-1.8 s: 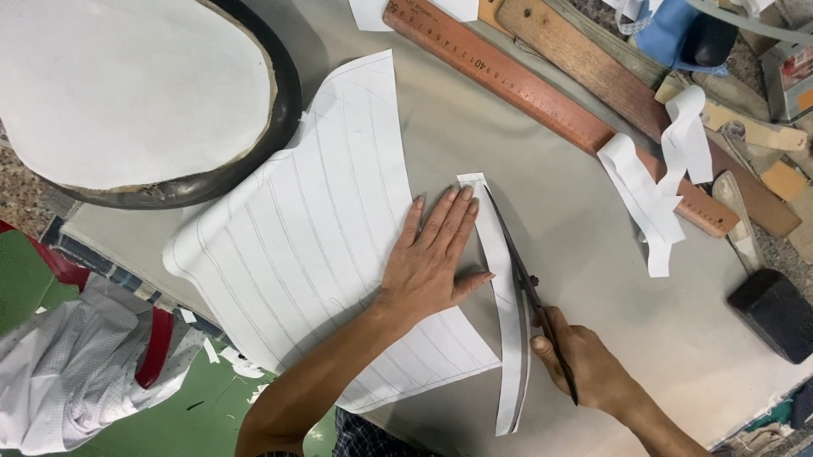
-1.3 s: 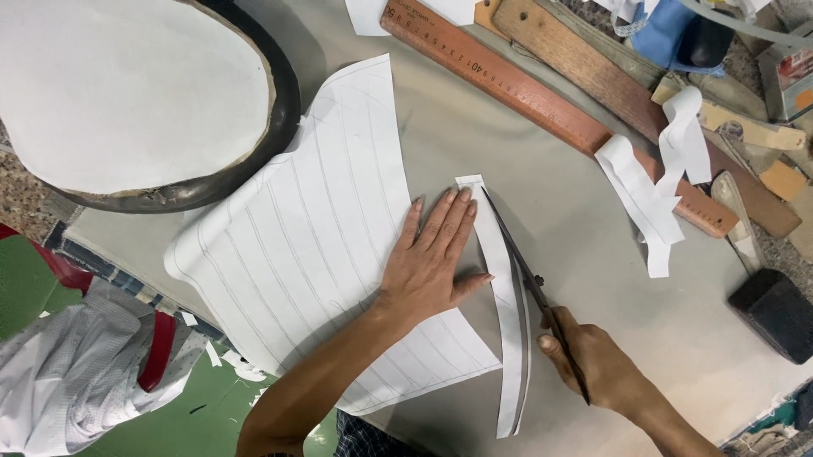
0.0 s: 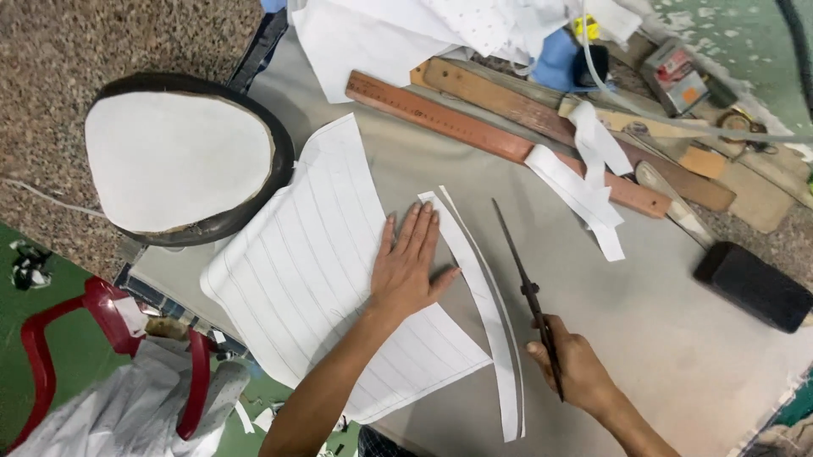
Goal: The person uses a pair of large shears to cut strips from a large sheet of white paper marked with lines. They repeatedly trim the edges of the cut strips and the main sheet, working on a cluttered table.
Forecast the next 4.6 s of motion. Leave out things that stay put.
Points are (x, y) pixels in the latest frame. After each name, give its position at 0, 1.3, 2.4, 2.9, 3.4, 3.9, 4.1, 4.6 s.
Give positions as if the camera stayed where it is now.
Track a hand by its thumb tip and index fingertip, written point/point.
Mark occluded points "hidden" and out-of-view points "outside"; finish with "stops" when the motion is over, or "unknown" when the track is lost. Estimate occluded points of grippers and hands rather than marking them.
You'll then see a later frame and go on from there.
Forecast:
large dark metal shears: (530, 292) outside (571, 411) (563, 452) (616, 432) (581, 440) outside outside
curved white paper strip: (489, 308) (523, 246) (512, 240) (466, 375) (426, 390) (447, 437) (434, 420) (447, 429)
left hand: (460, 267)/(436, 213) (640, 212)/(677, 155) (502, 272)/(530, 258) outside (371, 435)/(393, 405) outside outside/(510, 424) outside
right hand: (530, 344)/(533, 332) outside (537, 445)/(554, 434) outside outside/(539, 437) outside/(510, 456) outside outside

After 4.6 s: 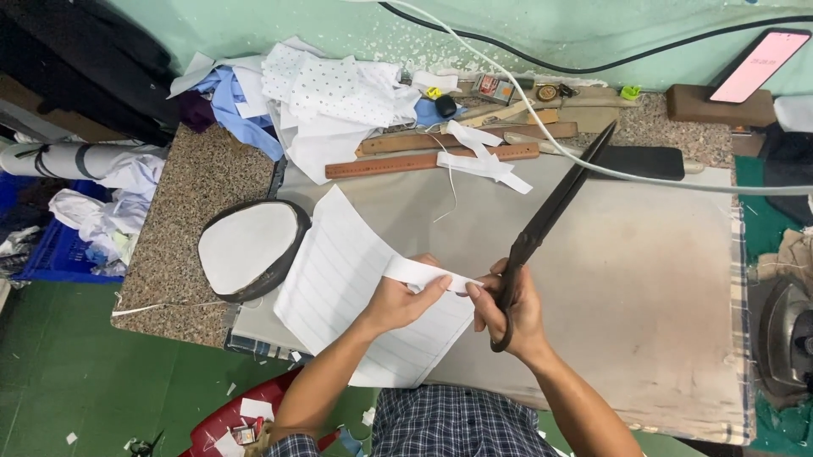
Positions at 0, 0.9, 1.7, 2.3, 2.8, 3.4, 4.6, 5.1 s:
large dark metal shears: (525, 245) (460, 311) (459, 306) (457, 302) (450, 295) (451, 285) (460, 294) (460, 297)
curved white paper strip: (419, 273) (393, 237) (395, 236) (393, 232) (388, 228) (390, 217) (393, 226) (389, 228)
left hand: (449, 282)/(440, 291) (409, 234)/(408, 243) (421, 232)/(420, 237) (420, 229)/(419, 235) (410, 223)/(415, 223) (413, 213)/(413, 217) (419, 222)/(421, 226) (416, 225)/(416, 228)
right hand: (474, 290)/(491, 274) (468, 367)/(451, 342) (461, 358)/(452, 342) (457, 355)/(448, 338) (457, 351)/(439, 318) (459, 340)/(440, 319) (461, 341)/(457, 336) (461, 347)/(455, 335)

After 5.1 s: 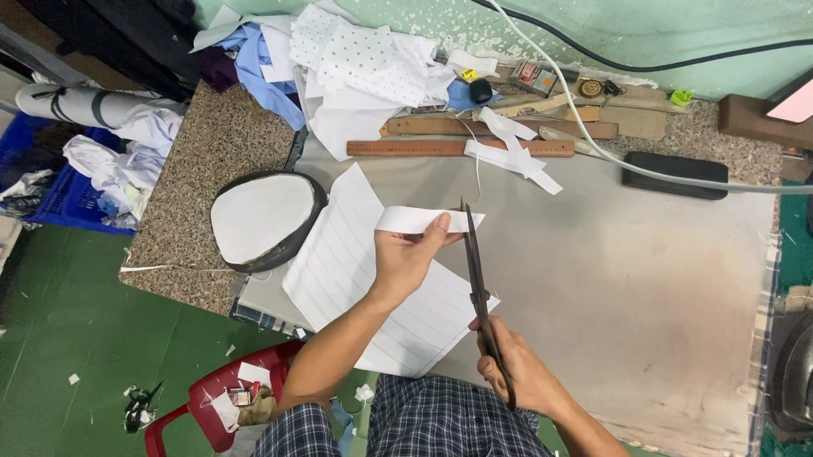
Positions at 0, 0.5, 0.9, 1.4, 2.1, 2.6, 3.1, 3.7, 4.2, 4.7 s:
large dark metal shears: (480, 298) (477, 297) (476, 297) (477, 299) (562, 267) (557, 272) (559, 273) (486, 302) stops
curved white paper strip: (417, 220) (413, 221) (411, 223) (412, 224) (476, 267) (466, 270) (461, 277) (433, 223) stops
left hand: (445, 220)/(445, 223) (442, 219)/(444, 225) (440, 221)/(444, 221) (443, 224)/(446, 224) (493, 300)/(505, 239) (497, 281)/(491, 296) (486, 294)/(486, 292) (447, 230)/(452, 215) (448, 233)/(448, 229) (451, 229)/(444, 242)
right hand: (477, 350)/(470, 337) (473, 350)/(468, 340) (475, 348)/(467, 340) (477, 350)/(475, 345) (497, 303)/(524, 284) (495, 314)/(520, 294) (495, 314)/(518, 293) (478, 366)/(476, 341) (482, 367)/(470, 341) (480, 361)/(483, 361)

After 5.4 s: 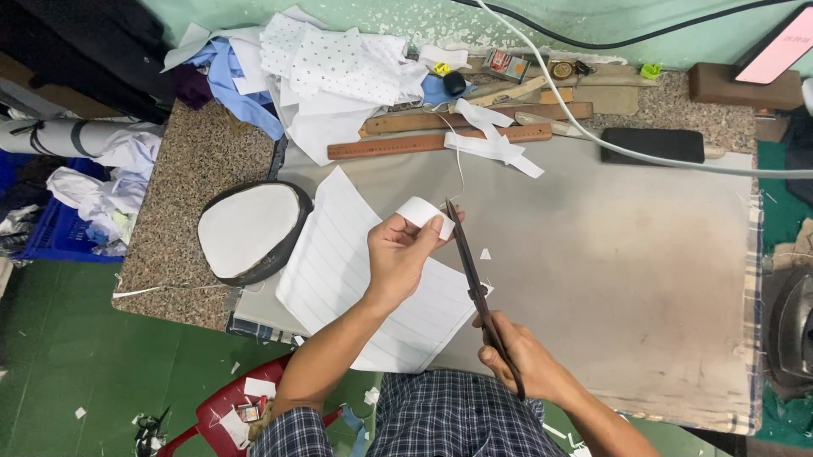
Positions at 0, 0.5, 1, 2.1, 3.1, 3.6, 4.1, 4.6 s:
large dark metal shears: (478, 293) (479, 293) (486, 297) (564, 298) (488, 305) stops
left hand: (439, 221)/(434, 232) (442, 220)/(442, 224) (445, 223)/(446, 216) (450, 217)/(456, 215) (445, 227)/(447, 232) stops
right hand: (478, 350)/(471, 333) (483, 345)/(480, 339) (492, 354)/(479, 336) (562, 344)/(535, 314) (497, 361)/(485, 342) (495, 364)/(488, 346) (497, 362)/(484, 346) (500, 360)/(491, 343)

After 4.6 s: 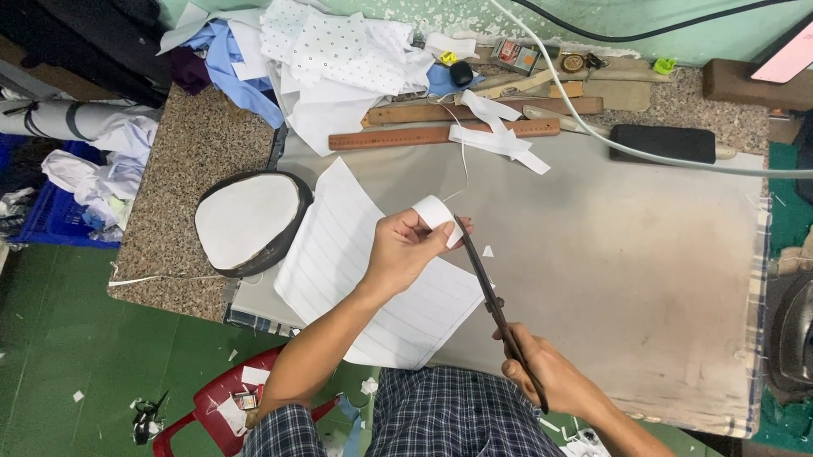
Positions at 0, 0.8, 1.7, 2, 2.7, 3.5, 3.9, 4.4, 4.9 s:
large dark metal shears: (494, 305) (494, 304) (496, 304) (496, 304) (495, 307) (472, 301) stops
curved white paper strip: (434, 213) (432, 213) (434, 214) (435, 215) (434, 215) (423, 222) (420, 222) stops
left hand: (452, 226)/(455, 231) (450, 227)/(449, 235) (453, 228)/(452, 236) (453, 229)/(452, 236) (452, 229)/(446, 240) (436, 223)/(440, 219) stops
right hand: (502, 363)/(492, 344) (499, 360)/(492, 343) (502, 360)/(496, 343) (501, 360)/(497, 345) (504, 364)/(494, 347) (474, 352)/(462, 338) (466, 348)/(462, 340) (469, 353)/(464, 340) (470, 354)/(465, 343)

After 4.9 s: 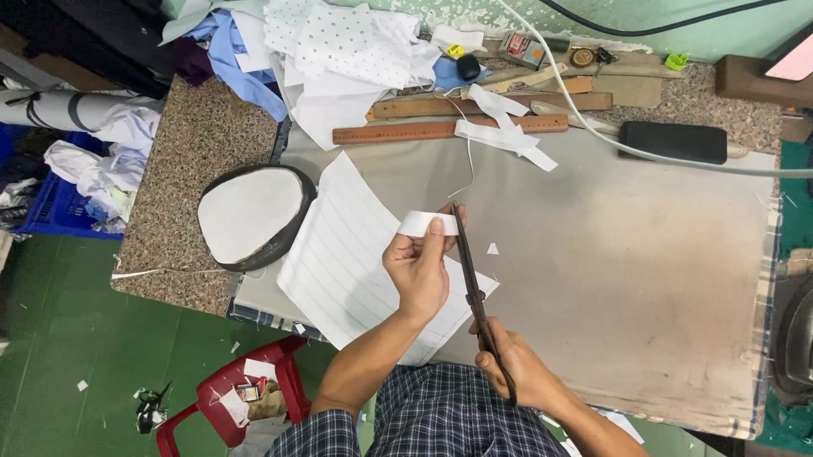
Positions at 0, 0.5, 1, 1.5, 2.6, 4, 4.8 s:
large dark metal shears: (475, 298) (484, 300) (483, 298) (484, 298) (495, 305) stops
curved white paper strip: (424, 225) (426, 215) (424, 216) (425, 216) (432, 211) stops
left hand: (437, 224)/(442, 219) (439, 219)/(440, 222) (440, 220)/(432, 242) (442, 220)/(434, 243) (448, 222)/(447, 230) stops
right hand: (474, 352)/(468, 341) (492, 355)/(479, 340) (484, 354)/(478, 340) (487, 354)/(480, 338) (501, 362)/(492, 346) (509, 364)/(496, 345) (507, 364)/(501, 345)

